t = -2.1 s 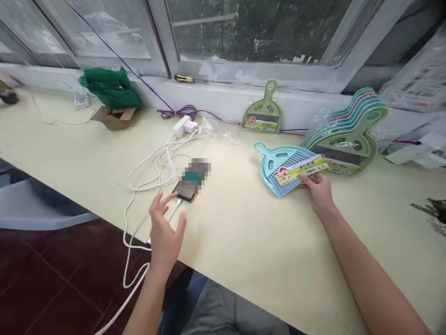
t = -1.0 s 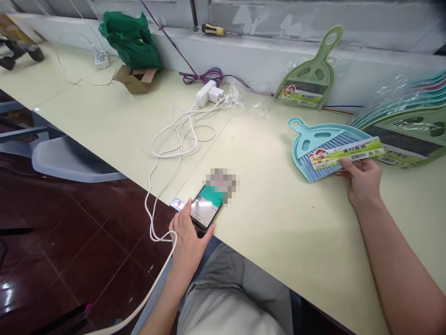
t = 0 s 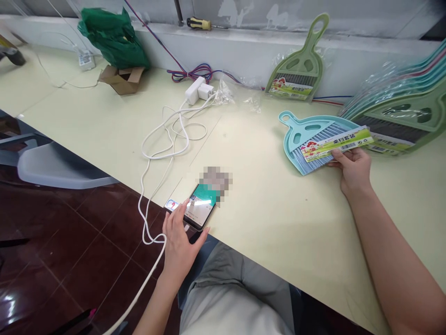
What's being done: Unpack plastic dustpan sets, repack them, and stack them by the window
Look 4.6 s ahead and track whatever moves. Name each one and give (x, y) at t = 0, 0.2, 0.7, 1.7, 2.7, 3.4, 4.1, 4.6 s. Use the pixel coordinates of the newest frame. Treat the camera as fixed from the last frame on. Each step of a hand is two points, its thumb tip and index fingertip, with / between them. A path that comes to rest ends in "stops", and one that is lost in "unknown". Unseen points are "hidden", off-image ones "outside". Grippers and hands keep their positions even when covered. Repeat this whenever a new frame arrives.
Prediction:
black smartphone: (206, 200) (207, 200) (208, 197) (205, 201) (212, 143) stops
light blue dustpan: (314, 140) (314, 140) (314, 140) (313, 141) (305, 147) (315, 167) (281, 149) (285, 155)
small blue hand brush: (315, 143) (315, 143) (315, 143) (314, 144) (306, 150) (309, 171) (409, 192) (405, 217)
yellow-green paper label: (337, 144) (338, 144) (340, 144) (347, 146) (396, 175) hidden hidden hidden
left hand: (206, 226)/(188, 202) (206, 225)/(193, 202) (204, 209)/(196, 186) (202, 227)/(183, 198) (296, 140)/(292, 142) (307, 150)/(300, 161) (264, 133)/(265, 138) (265, 141)/(263, 145)
right hand: (330, 152)/(337, 146) (330, 151)/(336, 147) (330, 150)/(335, 146) (330, 149)/(336, 146) (333, 159)/(329, 153) (325, 157)/(324, 151) outside/(422, 171) (400, 202)/(407, 201)

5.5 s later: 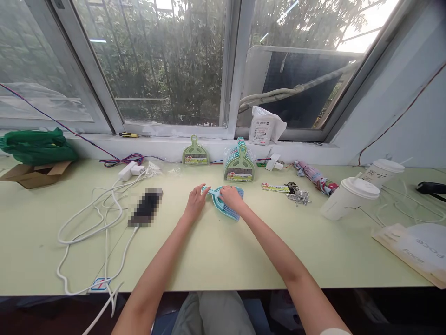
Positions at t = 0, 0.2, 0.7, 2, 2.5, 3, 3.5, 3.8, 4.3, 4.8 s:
light blue dustpan: (227, 200) (227, 199) (222, 195) (210, 189) (208, 191) (210, 190) (216, 191) (219, 186) stops
small blue hand brush: (225, 202) (226, 201) (222, 196) (211, 191) (208, 191) (210, 192) (216, 193) (220, 187) stops
yellow-green paper label: (275, 188) (275, 188) (275, 188) (237, 203) (214, 192) (212, 192) (219, 194) (225, 189) (225, 190) (227, 194)
clear plastic bag: (165, 171) (165, 171) (165, 171) (165, 171) (165, 171) (165, 171) (165, 171) (166, 170) (192, 202) (188, 208)
left hand: (203, 198)/(211, 188) (207, 196)/(220, 189) (204, 198)/(211, 198) (205, 193)/(204, 188) (208, 193)/(205, 189) (212, 199)/(208, 190) (201, 187)/(203, 185) (189, 176)/(184, 172) (184, 197)/(178, 196) (177, 219)/(184, 199)
right hand: (220, 196)/(221, 195) (219, 194)/(219, 195) (216, 194)/(217, 198) (234, 208)/(233, 203) (211, 198)/(212, 188) (220, 195)/(233, 184) (222, 197)/(226, 192) (224, 193)/(228, 189) stops

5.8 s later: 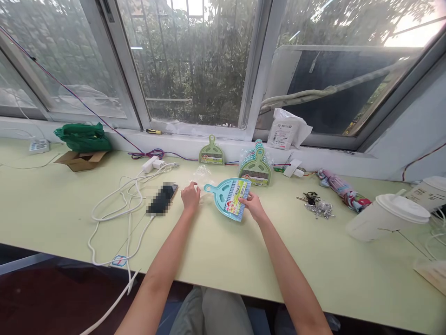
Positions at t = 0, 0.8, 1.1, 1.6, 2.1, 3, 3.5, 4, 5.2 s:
light blue dustpan: (229, 197) (230, 192) (236, 189) (234, 187) (236, 184) (234, 185) (238, 187) stops
small blue hand brush: (230, 197) (231, 193) (237, 190) (235, 188) (236, 185) (234, 186) (239, 189) stops
yellow-green paper label: (236, 198) (236, 195) (242, 194) (239, 193) (239, 191) (237, 193) (243, 200) (250, 199) (248, 198)
clear plastic bag: (202, 181) (217, 179) (225, 177) (224, 178) (229, 175) (230, 179) (235, 179) (240, 181) (239, 183)
left hand: (198, 187)/(197, 185) (215, 185)/(202, 175) (227, 190)/(228, 186) (228, 193)/(224, 186) (221, 186)/(230, 186) (227, 192)/(224, 187) (230, 195)/(226, 186) (237, 201)/(230, 186) (239, 203)/(242, 205)
right hand: (237, 199)/(239, 193) (236, 198)/(240, 195) (240, 196)/(245, 193) (242, 194)/(247, 194) (241, 193)/(243, 191) (239, 195)/(241, 193) (249, 192)/(249, 194) stops

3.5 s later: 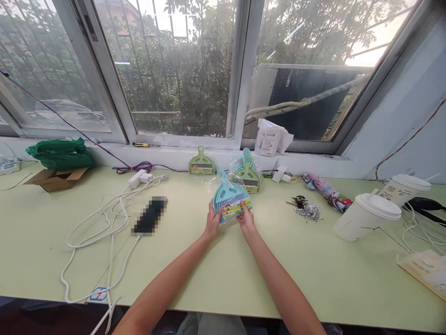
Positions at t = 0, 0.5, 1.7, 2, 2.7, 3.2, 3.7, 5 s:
yellow-green paper label: (235, 210) (241, 209) (240, 207) (240, 208) (236, 209) (233, 202) (234, 202) (229, 199)
clear plastic bag: (225, 190) (229, 192) (229, 193) (229, 194) (229, 196) stops
left hand: (221, 207)/(217, 197) (229, 212)/(220, 197) (230, 214)/(233, 215) (229, 213)/(235, 210) (226, 207)/(217, 196) (227, 208)/(219, 197) (226, 208)/(223, 201) (216, 201)/(221, 197)

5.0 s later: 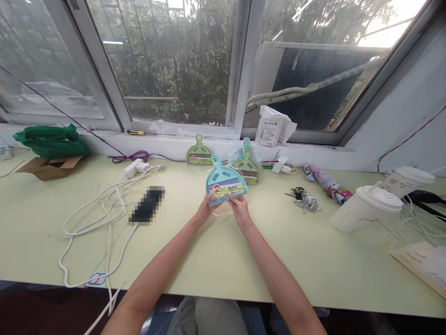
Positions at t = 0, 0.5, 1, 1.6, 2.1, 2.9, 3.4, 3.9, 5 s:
light blue dustpan: (224, 183) (226, 183) (225, 184) (225, 185) (215, 185) (221, 191) (229, 187) (213, 181) (199, 154)
small blue hand brush: (225, 184) (226, 184) (225, 185) (226, 186) (216, 186) (222, 192) (229, 189) (213, 183) (199, 156)
yellow-green paper label: (226, 190) (228, 189) (227, 191) (227, 193) (217, 192) (223, 198) (230, 195) (213, 189) (200, 162)
clear plastic bag: (224, 188) (226, 188) (225, 190) (225, 191) (218, 191) (222, 193) (229, 189) (213, 183) (199, 155)
left hand: (214, 191)/(219, 188) (215, 192)/(218, 187) (217, 196)/(216, 190) (218, 197)/(217, 191) (208, 195)/(206, 189) (213, 201)/(214, 196) (218, 201)/(205, 184) (198, 191)/(198, 186) (188, 163)/(186, 159)
right hand: (230, 195)/(233, 189) (232, 195)/(235, 189) (231, 195)/(233, 189) (231, 196)/(233, 192) (240, 193)/(238, 193) (241, 193)/(238, 193) (244, 194)/(245, 188) (225, 194)/(229, 182) (209, 164)/(213, 155)

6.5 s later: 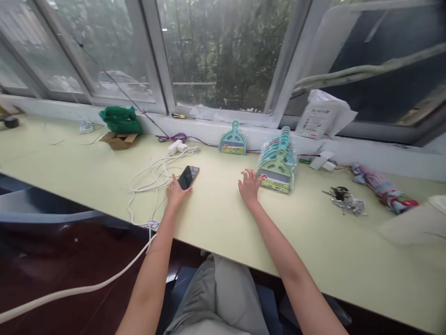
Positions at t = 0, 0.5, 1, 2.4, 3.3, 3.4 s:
packaged green dustpan set: (275, 175) (283, 196) (283, 195) (278, 154) stops
left hand: (191, 188)/(173, 174) (231, 190)/(219, 169) (270, 201)/(268, 186) (263, 164)/(260, 151) (267, 153)/(262, 146) (267, 153)/(260, 146)
right hand: (242, 180)/(242, 173) (287, 200)/(301, 181) (298, 209)/(311, 193) (291, 168)/(296, 161) (289, 159)/(302, 151) (288, 159)/(303, 151)

